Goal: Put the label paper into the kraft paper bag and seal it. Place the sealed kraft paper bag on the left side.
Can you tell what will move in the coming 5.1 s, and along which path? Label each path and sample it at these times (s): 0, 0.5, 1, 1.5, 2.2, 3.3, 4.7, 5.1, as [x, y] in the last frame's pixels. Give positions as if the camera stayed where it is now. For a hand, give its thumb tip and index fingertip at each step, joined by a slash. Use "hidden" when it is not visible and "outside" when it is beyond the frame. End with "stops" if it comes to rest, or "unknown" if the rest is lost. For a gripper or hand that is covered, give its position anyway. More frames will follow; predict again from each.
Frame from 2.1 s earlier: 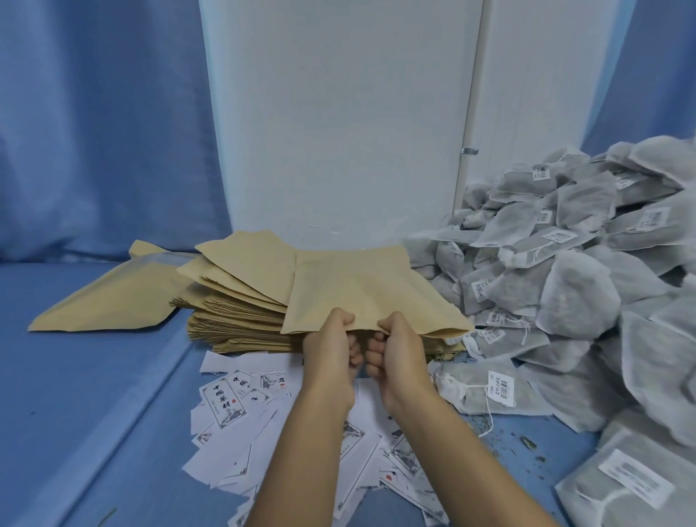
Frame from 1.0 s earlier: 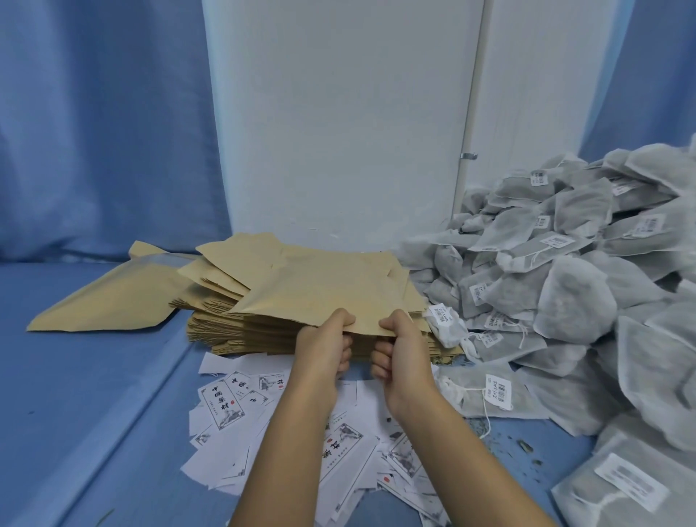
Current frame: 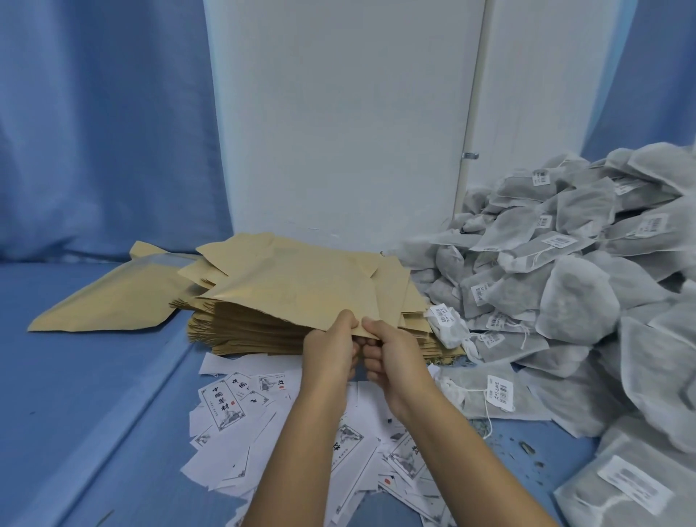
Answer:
filled kraft paper bag: [304, 288] [326, 292] [361, 295] [366, 295] [302, 283] [66, 287] stops
kraft paper bag: hidden hidden hidden hidden hidden [321, 287] [332, 253] [337, 293]
left hand: [351, 321]/[349, 339] [339, 312]/[342, 329] [344, 316]/[338, 329] [294, 310]/[303, 322] [313, 310]/[308, 297] [166, 275]/[169, 256] [302, 306]/[337, 268] [347, 341]/[348, 321]
right hand: [360, 322]/[367, 342] [393, 312]/[398, 322] [383, 309]/[397, 329] [388, 310]/[403, 330] [363, 320]/[357, 319] [275, 306]/[284, 296] [351, 312]/[345, 292] [350, 338]/[354, 326]

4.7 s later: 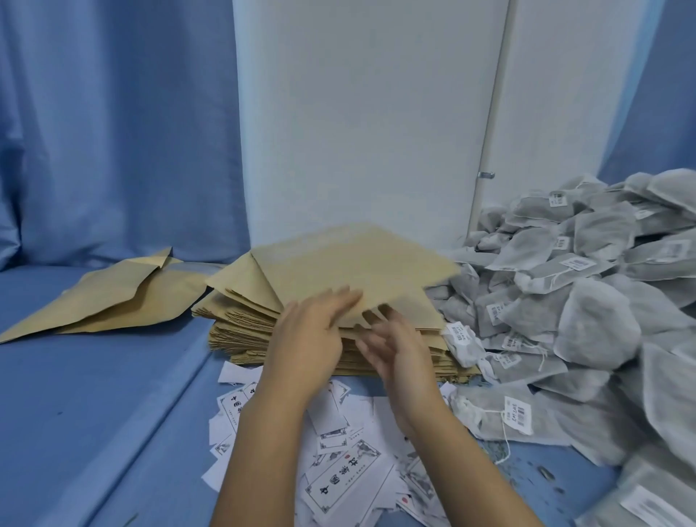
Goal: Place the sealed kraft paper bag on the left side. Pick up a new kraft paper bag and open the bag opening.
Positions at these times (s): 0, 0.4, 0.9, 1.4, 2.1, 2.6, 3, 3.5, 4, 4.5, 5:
kraft paper bag: [353, 268] [357, 308] [358, 307] [358, 307] [362, 293] [393, 260] [403, 253] [393, 270] [379, 300] [381, 303] [399, 291]
left hand: [323, 320]/[358, 284] [366, 355]/[366, 336] [362, 350]/[366, 335] [359, 344]/[366, 336] [374, 334]/[379, 311] [390, 300]/[396, 293] [379, 294]/[390, 286] [376, 303]/[393, 284] [381, 305]/[390, 303] [339, 329]/[367, 292] [371, 323]/[377, 278]
right hand: [370, 327]/[365, 307] [368, 353]/[373, 342] [369, 352]/[374, 343] [371, 351]/[371, 342] [375, 335]/[385, 341] [395, 292]/[379, 282] [387, 287]/[369, 269] [382, 307]/[371, 300] [381, 330]/[384, 323] [414, 310]/[397, 311] [385, 319]/[385, 303]

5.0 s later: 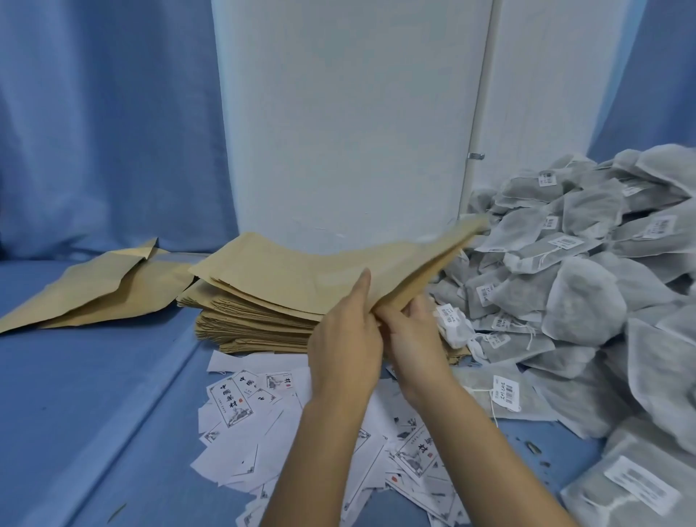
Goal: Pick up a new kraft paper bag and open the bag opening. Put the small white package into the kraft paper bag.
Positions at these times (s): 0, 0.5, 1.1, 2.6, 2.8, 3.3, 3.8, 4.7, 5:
kraft paper bag: [386, 274] [343, 261] [334, 288] [382, 291] [394, 293] [384, 283] [391, 282] [364, 253] [347, 262]
small white package with string: [498, 393] [498, 393] [498, 393] [470, 392] [470, 391] [485, 336] [452, 320] [466, 272] [399, 355]
left hand: [359, 307]/[363, 261] [315, 321]/[328, 300] [298, 312]/[250, 281] [331, 280]/[323, 260] [340, 280]/[332, 260] [309, 271]/[310, 258] [318, 272]/[316, 258] [282, 264]/[279, 246] [283, 271]/[274, 251]
right hand: [372, 303]/[373, 286] [397, 325]/[361, 274] [402, 308]/[405, 268] [474, 356]/[462, 358] [478, 373]/[467, 363] [487, 330]/[507, 324] [444, 330]/[450, 304] [457, 277]/[456, 277] [415, 338]/[388, 327]

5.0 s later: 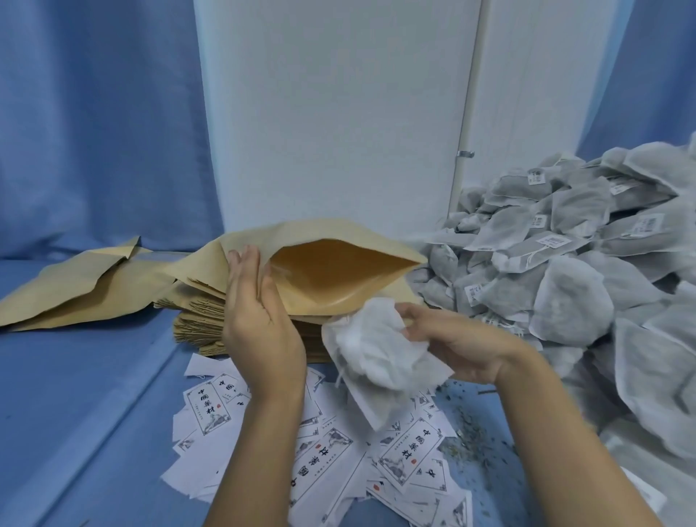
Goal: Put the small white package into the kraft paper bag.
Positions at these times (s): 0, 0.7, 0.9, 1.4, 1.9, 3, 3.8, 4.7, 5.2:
kraft paper bag: [328, 261] [322, 274] [333, 278] [328, 273] [334, 275] [364, 285] [426, 290] [432, 289] [424, 287]
small white package with string: [381, 359] [391, 285] [391, 306] [361, 305] [350, 294] hidden [417, 274] [424, 276] [413, 275]
small white rounded package: [572, 301] [572, 301] [572, 301] [572, 301] [572, 301] [572, 301] [569, 296] [524, 310] [486, 334]
left hand: [260, 271]/[252, 250] [314, 283]/[299, 259] [332, 281]/[314, 263] [323, 280]/[307, 259] [322, 274]/[311, 257] [341, 281]/[333, 268] [367, 271]/[361, 260] [358, 266]/[364, 260] [349, 265]/[357, 258]
right hand: [399, 340]/[372, 328] [404, 281]/[402, 279] [426, 293]/[412, 298] [380, 297]/[385, 294] [376, 305]/[367, 312] [361, 286]/[353, 295] [537, 323]/[578, 313] [522, 328]/[544, 326] [499, 348]/[507, 337]

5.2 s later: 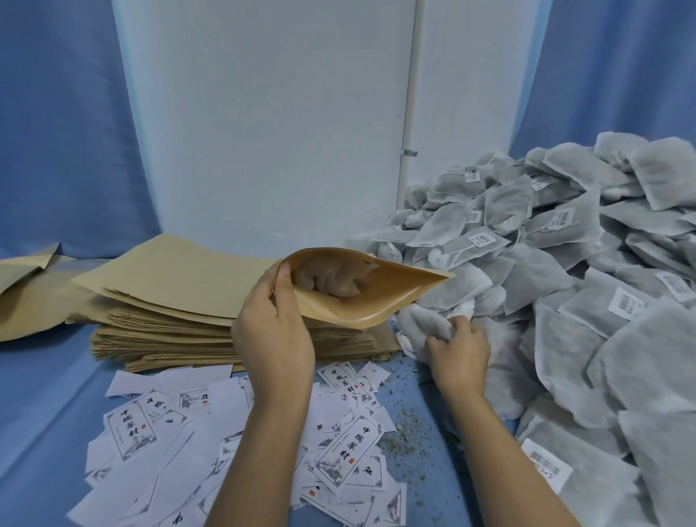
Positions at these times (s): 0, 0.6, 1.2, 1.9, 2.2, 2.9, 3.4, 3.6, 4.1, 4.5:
kraft paper bag: [357, 286] [348, 285] [297, 278] [305, 282] [310, 282] [325, 280] [335, 281] [338, 285] stops
small white package with string: [332, 275] [324, 275] [289, 272] hidden hidden hidden hidden hidden hidden hidden
small white rounded package: [426, 327] [425, 338] [391, 320] [340, 310] [335, 291] [338, 288] [340, 285] stops
small white package: hidden hidden [435, 318] [435, 318] [435, 318] [435, 318] [435, 318] [427, 317] [413, 316] [410, 319]
left hand: [277, 267]/[289, 259] [270, 267]/[283, 259] [259, 278]/[250, 261] [308, 280]/[294, 265] [303, 281]/[290, 267] [311, 284]/[304, 270] [323, 280]/[317, 271] [310, 287]/[301, 273] [291, 277]/[298, 265] [287, 277]/[295, 263]
right hand: [438, 340]/[446, 329] [410, 345]/[461, 328] [416, 322]/[410, 284] [335, 315]/[338, 289] [363, 293]/[354, 273] [343, 284]/[350, 297] [342, 286]/[339, 298] [408, 288]/[392, 297] [419, 332]/[440, 315] [415, 328]/[424, 335]

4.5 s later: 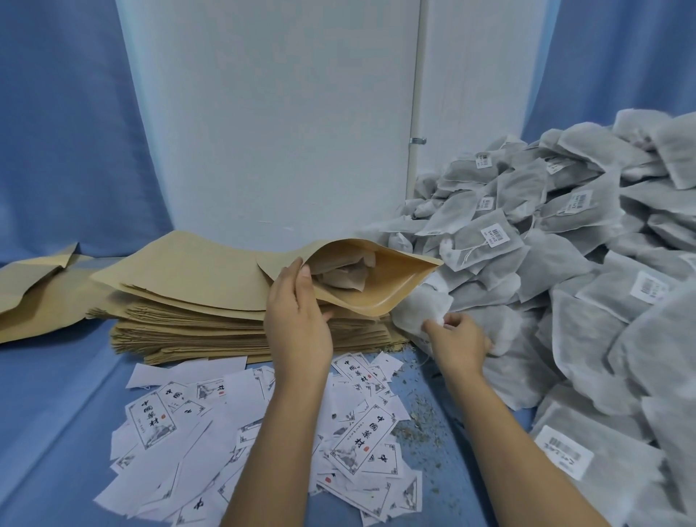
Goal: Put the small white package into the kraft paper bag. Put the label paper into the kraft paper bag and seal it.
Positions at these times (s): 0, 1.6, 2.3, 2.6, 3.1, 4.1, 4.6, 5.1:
kraft paper bag: [353, 275] [344, 268] [342, 271] [340, 275] [341, 276] [341, 273] [339, 270] [333, 268]
small white package: [422, 309] hidden [340, 272] [337, 273] [337, 273] [337, 271] hidden hidden
white printed label paper: hidden hidden hidden hidden hidden [355, 337] [334, 275] [336, 280]
left hand: [298, 268]/[305, 254] [330, 270]/[328, 254] [299, 278]/[308, 263] [286, 281]/[296, 267] [285, 281]/[294, 267] [281, 281]/[290, 269] [290, 283]/[301, 271] [281, 284]/[292, 270]
right hand: [428, 318]/[437, 324] [348, 260]/[341, 269] [341, 329]/[337, 353] [343, 369]/[362, 366] [354, 372]/[367, 368] [367, 327]/[335, 323] [347, 288]/[338, 292] [350, 278]/[348, 276]

